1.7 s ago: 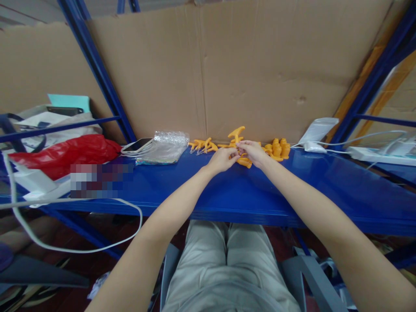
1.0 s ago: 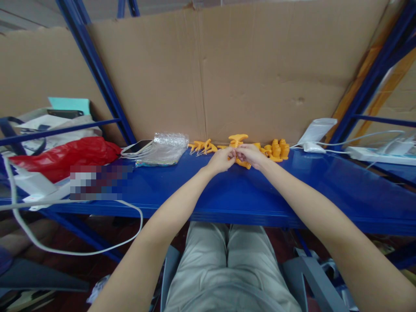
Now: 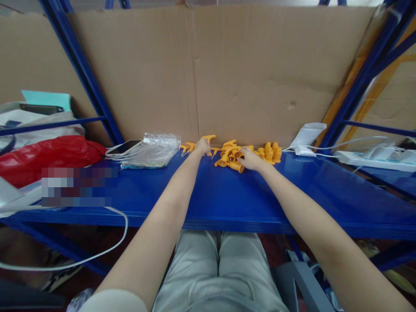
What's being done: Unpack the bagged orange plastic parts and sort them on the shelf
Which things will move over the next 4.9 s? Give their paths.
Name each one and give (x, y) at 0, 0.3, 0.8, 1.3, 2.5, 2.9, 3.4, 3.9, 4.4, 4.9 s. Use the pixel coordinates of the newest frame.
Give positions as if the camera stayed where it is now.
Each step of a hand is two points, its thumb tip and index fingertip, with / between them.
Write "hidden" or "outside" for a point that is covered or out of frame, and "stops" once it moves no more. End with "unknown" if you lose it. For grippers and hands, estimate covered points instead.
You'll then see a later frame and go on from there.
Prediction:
orange T-handle hook: (208, 139) (209, 141) (200, 145) stops
left hand: (209, 148)/(211, 146) (208, 154)/(208, 147) (211, 153)/(209, 148) (216, 156)/(221, 153) (219, 159)/(220, 147) (222, 166)/(224, 145) (225, 167)/(226, 151) (222, 157)/(217, 136) (212, 150)/(217, 141) (218, 155)/(221, 148)
right hand: (238, 157)/(235, 154) (238, 157)/(236, 154) (237, 158)/(235, 154) (237, 158)/(236, 153) (231, 153)/(231, 149) (233, 151)/(234, 147) (234, 144)/(232, 133) (229, 146)/(224, 140) (228, 151)/(226, 145) (236, 151)/(233, 148)

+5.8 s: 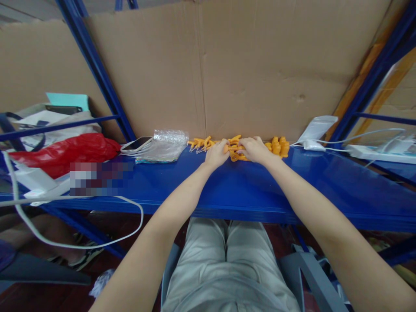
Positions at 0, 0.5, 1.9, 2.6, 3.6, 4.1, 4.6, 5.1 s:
orange plastic tube socket: hidden hidden (271, 134) (291, 157) (293, 151) stops
left hand: (227, 151)/(229, 146) (225, 148)/(229, 144) (224, 152)/(223, 149) (225, 153)/(224, 149) (224, 154)/(225, 150) (224, 154)/(225, 150) (229, 155)/(234, 148) (230, 149)/(233, 132)
right hand: (238, 150)/(238, 148) (237, 150)/(236, 147) (265, 135)/(267, 134) (288, 150)/(294, 147) (296, 151)/(295, 149) (301, 145)/(300, 141) (241, 143)/(238, 143) (238, 149)/(237, 150)

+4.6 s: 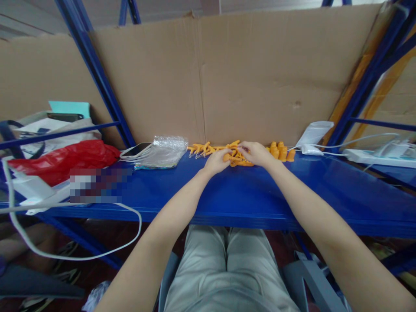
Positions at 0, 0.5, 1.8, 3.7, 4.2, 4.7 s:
orange T-handle hook: hidden hidden (245, 141) (215, 146) stops
left hand: (228, 160)/(233, 154) (229, 155)/(232, 137) (240, 167)/(241, 166) (215, 156)/(215, 153) (217, 155)/(217, 153) (217, 164)/(219, 162)
right hand: (240, 148)/(236, 149) (237, 154)/(236, 155) (242, 146)/(244, 154) (241, 163)/(238, 164) (231, 162)/(232, 160) (230, 161)/(232, 158)

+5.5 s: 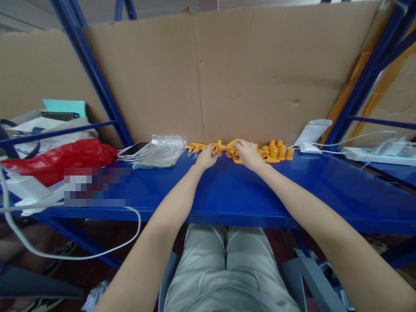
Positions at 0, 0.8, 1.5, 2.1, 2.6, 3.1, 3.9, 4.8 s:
orange T-handle hook: (219, 148) (215, 147) (219, 146) (220, 148) (222, 152) (221, 155) stops
left hand: (214, 156)/(216, 149) (216, 150)/(220, 144) (221, 150)/(225, 144) (221, 151)/(225, 145) (222, 153)/(226, 147) (222, 156)/(226, 150) (222, 159)/(224, 155) (221, 159)/(223, 155)
right hand: (238, 151)/(231, 146) (235, 151)/(232, 145) (240, 153)/(238, 147) (236, 153)/(235, 149) (240, 151)/(237, 147) (233, 156)/(234, 155) (241, 156)/(240, 152) unknown

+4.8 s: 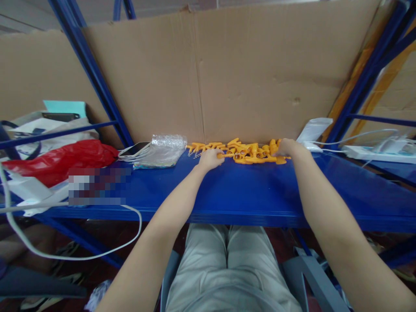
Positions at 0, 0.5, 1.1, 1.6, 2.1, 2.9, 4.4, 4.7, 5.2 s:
orange T-handle hook: (222, 156) (222, 156) (223, 156) (223, 157) (226, 154) (238, 141) hidden (226, 146) (226, 143)
left hand: (222, 159)/(224, 155) (222, 159)/(224, 155) (223, 159)/(225, 155) (222, 159)/(227, 155) (221, 154)/(228, 148) (238, 162)/(238, 162) (237, 162)/(230, 163) (234, 161)/(230, 160) (233, 157)/(229, 156)

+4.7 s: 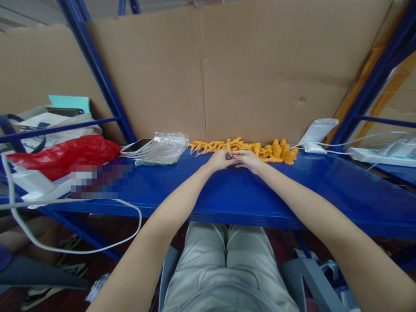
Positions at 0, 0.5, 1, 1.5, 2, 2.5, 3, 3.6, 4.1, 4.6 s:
left hand: (236, 161)/(232, 159) (235, 156)/(231, 155) (228, 157)/(224, 154) (218, 157)/(219, 157) (220, 157)/(222, 155) (226, 160)/(228, 164) (221, 161)/(224, 162) (219, 159)/(224, 158) (216, 156)/(217, 156) (215, 155)/(217, 155)
right hand: (232, 157)/(228, 154) (239, 154)/(233, 153) (236, 164)/(235, 162) (237, 165)/(234, 161) (236, 165)/(234, 163) (235, 163)/(231, 152) (235, 159)/(232, 152) (234, 162)/(230, 153) (235, 161)/(233, 157) (239, 158)/(239, 155)

